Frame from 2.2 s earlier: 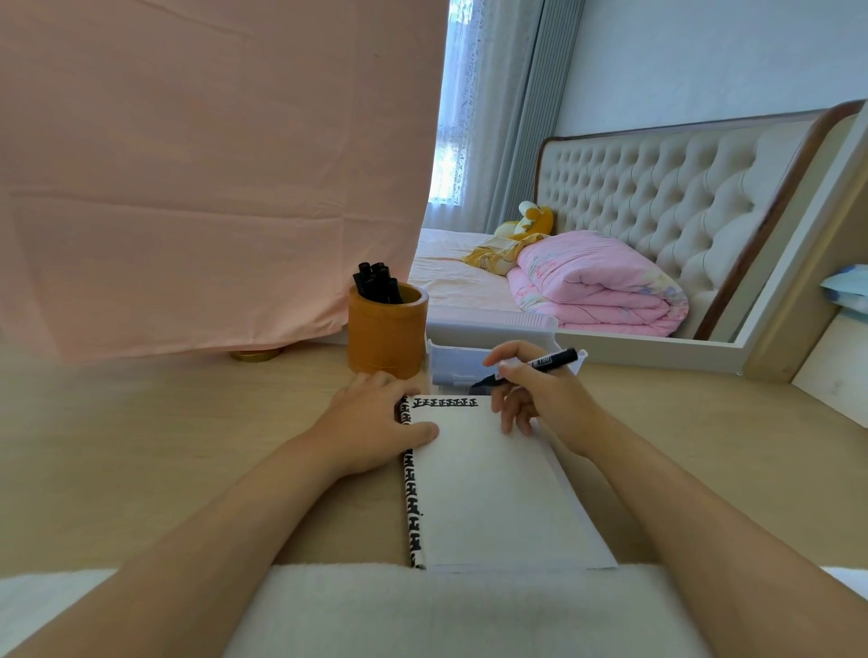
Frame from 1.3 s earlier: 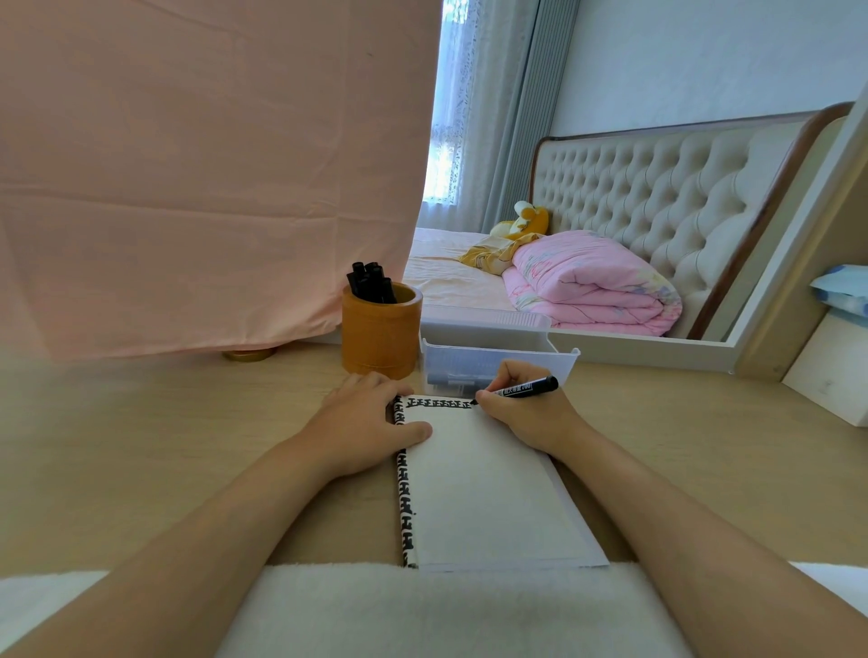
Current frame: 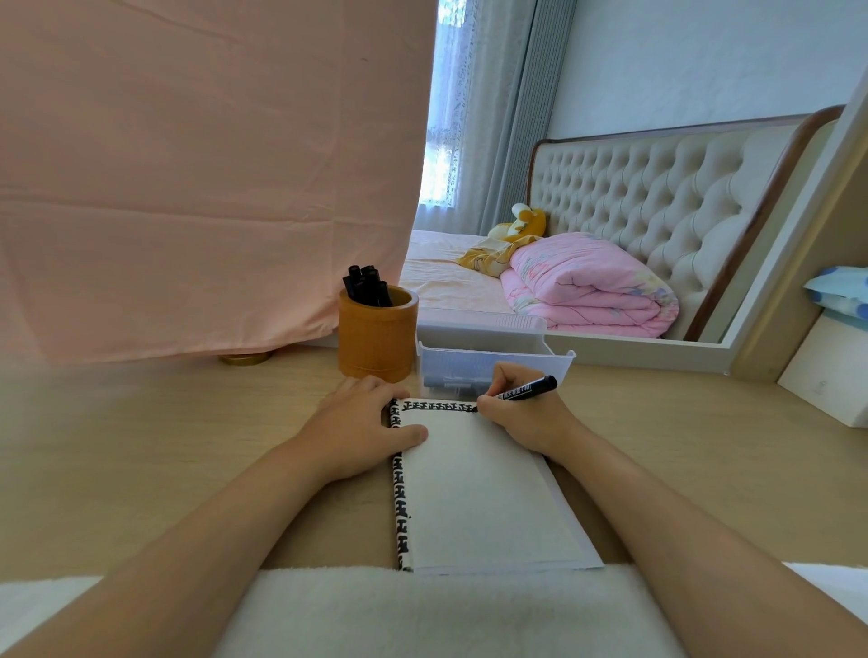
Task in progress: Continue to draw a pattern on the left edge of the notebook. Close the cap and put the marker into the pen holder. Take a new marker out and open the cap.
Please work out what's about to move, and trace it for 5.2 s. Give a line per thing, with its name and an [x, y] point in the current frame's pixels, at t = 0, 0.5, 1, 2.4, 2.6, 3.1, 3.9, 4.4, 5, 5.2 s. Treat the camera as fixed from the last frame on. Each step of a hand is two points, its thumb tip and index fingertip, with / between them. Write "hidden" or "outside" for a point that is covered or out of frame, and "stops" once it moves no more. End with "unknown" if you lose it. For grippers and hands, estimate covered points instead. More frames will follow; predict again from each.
black marker: [519, 392] [499, 381] [470, 397] [451, 373] [439, 339] [401, 257] hidden hidden hidden hidden
black marker: hidden hidden hidden hidden hidden hidden hidden hidden [476, 355] [485, 319]
black marker cap: hidden [380, 398] [370, 392] [424, 365] [416, 322] [408, 225] hidden hidden hidden hidden
left hand: [429, 422]/[417, 382] [410, 384]/[408, 368] [366, 391]/[371, 383] [418, 360]/[432, 356] [392, 323]/[398, 296] [402, 291]/[365, 247] [401, 270]/[399, 265] [452, 288]/[462, 278] [465, 343]/[469, 331] [470, 338]/[471, 304]
right hand: [480, 402]/[500, 403] [465, 389]/[457, 379] [456, 380]/[444, 386] [438, 364]/[429, 387] [442, 332]/[425, 339] [399, 245]/[396, 246] [474, 331]/[459, 337] [486, 349]/[479, 349] [491, 352]/[491, 347] [492, 319]/[486, 316]

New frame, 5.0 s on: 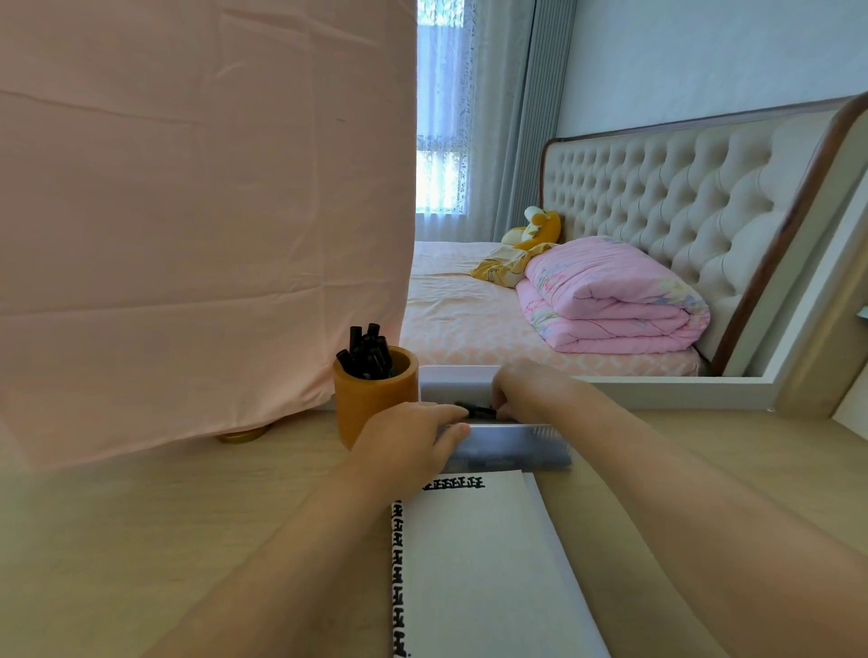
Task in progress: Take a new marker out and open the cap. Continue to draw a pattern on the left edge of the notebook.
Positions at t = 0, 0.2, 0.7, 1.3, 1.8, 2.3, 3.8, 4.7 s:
black marker: [486, 412] [491, 380] [495, 419] [489, 478] [468, 476] [494, 461] [539, 470] [538, 472]
black marker cap: hidden hidden [540, 406] [455, 468] [444, 476] [413, 468] hidden hidden
left hand: [468, 418]/[474, 398] [473, 414]/[472, 372] [466, 439]/[477, 416] [454, 480]/[461, 433] [453, 474]/[456, 487] [422, 468]/[428, 475] [437, 506]/[424, 463] [438, 507]/[425, 462]
right hand: [501, 410]/[502, 402] [498, 381]/[492, 376] [507, 431]/[502, 412] [476, 472]/[490, 507] [466, 480]/[467, 472] [488, 466]/[483, 466] [502, 474]/[516, 484] [502, 478]/[520, 486]

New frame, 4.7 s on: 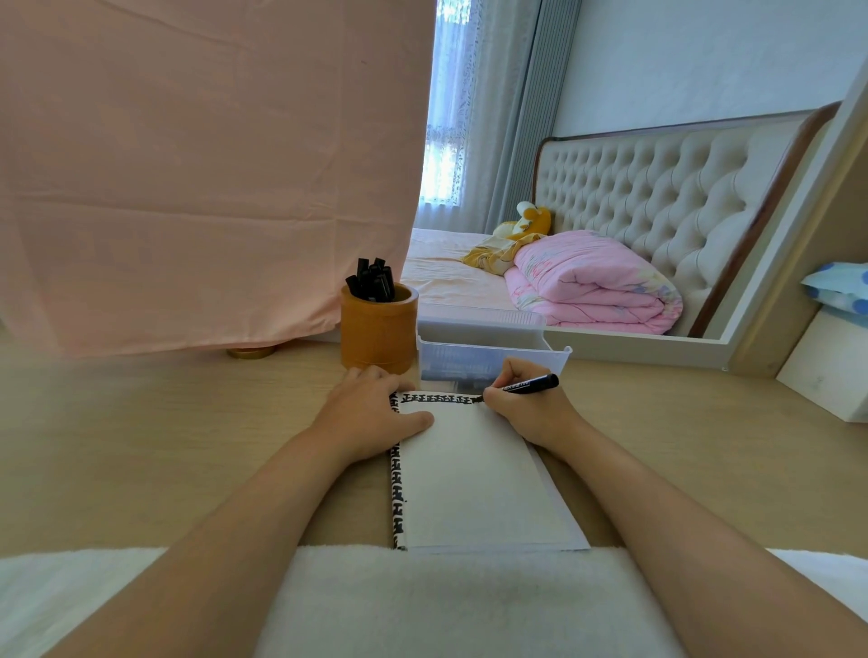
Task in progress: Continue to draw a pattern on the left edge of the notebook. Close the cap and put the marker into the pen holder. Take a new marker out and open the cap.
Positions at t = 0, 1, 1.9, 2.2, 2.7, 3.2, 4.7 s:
black marker: [519, 388] [516, 367] [474, 367] [465, 372] [459, 368] [444, 368] hidden
black marker cap: hidden [391, 395] [407, 359] [420, 363] [433, 365] [425, 356] hidden
left hand: [432, 409]/[420, 378] [425, 391]/[420, 380] [404, 361]/[421, 350] [418, 362]/[433, 357] [435, 361]/[443, 374] [427, 359]/[432, 344] [383, 388]/[379, 373]
right hand: [488, 393]/[503, 399] [483, 372]/[480, 366] [462, 368]/[456, 356] [460, 370]/[451, 362] [451, 370]/[447, 369] [454, 366]/[439, 382] [465, 340]/[456, 347]

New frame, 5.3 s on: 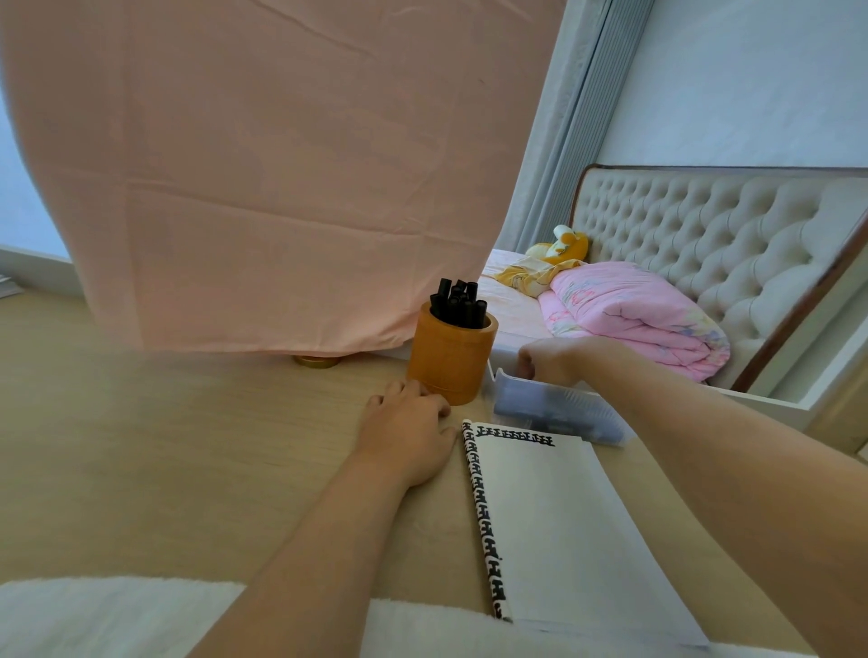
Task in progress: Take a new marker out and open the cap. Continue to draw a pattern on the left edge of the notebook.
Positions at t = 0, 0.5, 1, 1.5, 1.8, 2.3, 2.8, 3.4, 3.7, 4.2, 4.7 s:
black marker: hidden [551, 344] [564, 422] [599, 398] [570, 422] [559, 431] [553, 426] [560, 424] [558, 425] [614, 416] [618, 398]
black marker cap: hidden hidden hidden [627, 360] [547, 408] [539, 427] [535, 422] [538, 419] [531, 419] [437, 414] hidden
left hand: [461, 417]/[452, 400] [475, 392]/[476, 364] [537, 418]/[545, 399] [574, 428]/[567, 424] [549, 408]/[549, 372] [555, 433]/[545, 425] [554, 427]/[538, 420] [559, 425]/[539, 417] [540, 419]/[535, 426] [463, 414]/[461, 412] [516, 446]/[499, 412]
right hand: [530, 379]/[519, 376] [552, 350]/[542, 347] [587, 437]/[575, 413] [604, 374]/[589, 372] [560, 418]/[547, 427] [554, 431]/[544, 446] [552, 422]/[551, 445] [554, 424]/[555, 445] [554, 425]/[558, 446] [611, 397]/[586, 394] [606, 433]/[581, 394]

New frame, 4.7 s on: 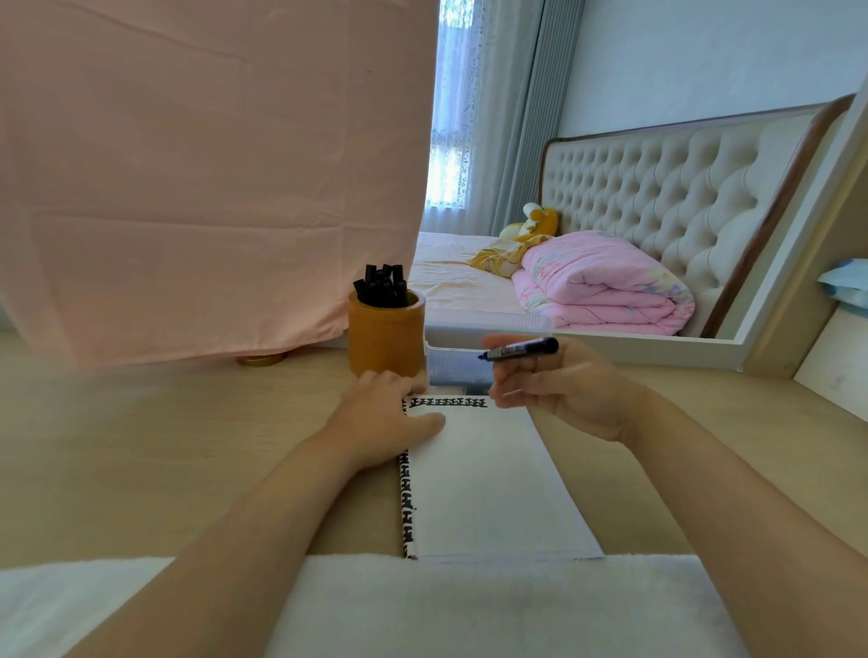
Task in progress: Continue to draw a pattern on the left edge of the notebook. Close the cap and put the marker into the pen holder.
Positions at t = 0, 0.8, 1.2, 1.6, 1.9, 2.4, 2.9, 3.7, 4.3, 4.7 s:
black marker: [519, 350] [538, 384] [532, 389] [535, 389] [538, 387] [540, 386] [523, 374] [465, 380] [470, 383] [474, 378]
black marker cap: hidden hidden hidden hidden hidden hidden hidden [400, 361] [432, 377] [448, 378]
left hand: [441, 409]/[431, 382] [446, 418]/[432, 383] [447, 417]/[433, 383] [446, 418]/[434, 384] [447, 417]/[433, 383] [448, 417]/[434, 383] [412, 378]/[416, 368] [397, 362]/[409, 352] [428, 370]/[443, 366] [442, 374]/[449, 388]
right hand: [515, 384]/[484, 351] [500, 390]/[511, 397] [496, 395]/[510, 400] [498, 397]/[513, 402] [500, 395]/[514, 402] [501, 399]/[516, 401] [490, 384]/[478, 374] [465, 393]/[459, 371] [471, 387]/[462, 375] [470, 387]/[466, 375]

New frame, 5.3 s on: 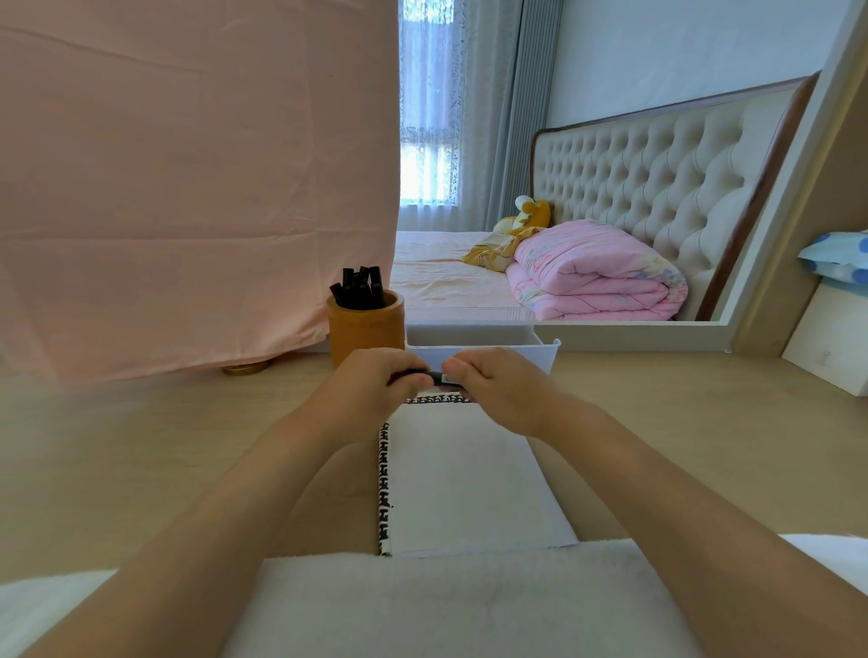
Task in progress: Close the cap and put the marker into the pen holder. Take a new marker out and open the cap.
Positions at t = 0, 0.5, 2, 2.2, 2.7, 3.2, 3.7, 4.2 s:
black marker: hidden hidden hidden hidden hidden [439, 371] [435, 369] [477, 344]
black marker cap: [426, 377] [420, 360] hidden hidden hidden hidden hidden hidden
left hand: [431, 375]/[440, 378] [402, 397]/[396, 377] [401, 404]/[398, 380] [400, 402]/[398, 382] [402, 398]/[400, 381] [414, 374]/[413, 341] [398, 367]/[404, 361] [430, 373]/[434, 373]
right hand: [445, 362]/[459, 392] [438, 370]/[431, 372] [461, 341]/[448, 349] [459, 352]/[448, 353] [433, 338]/[425, 340] [443, 371]/[414, 314] [464, 379]/[457, 365] [467, 312]/[456, 315]

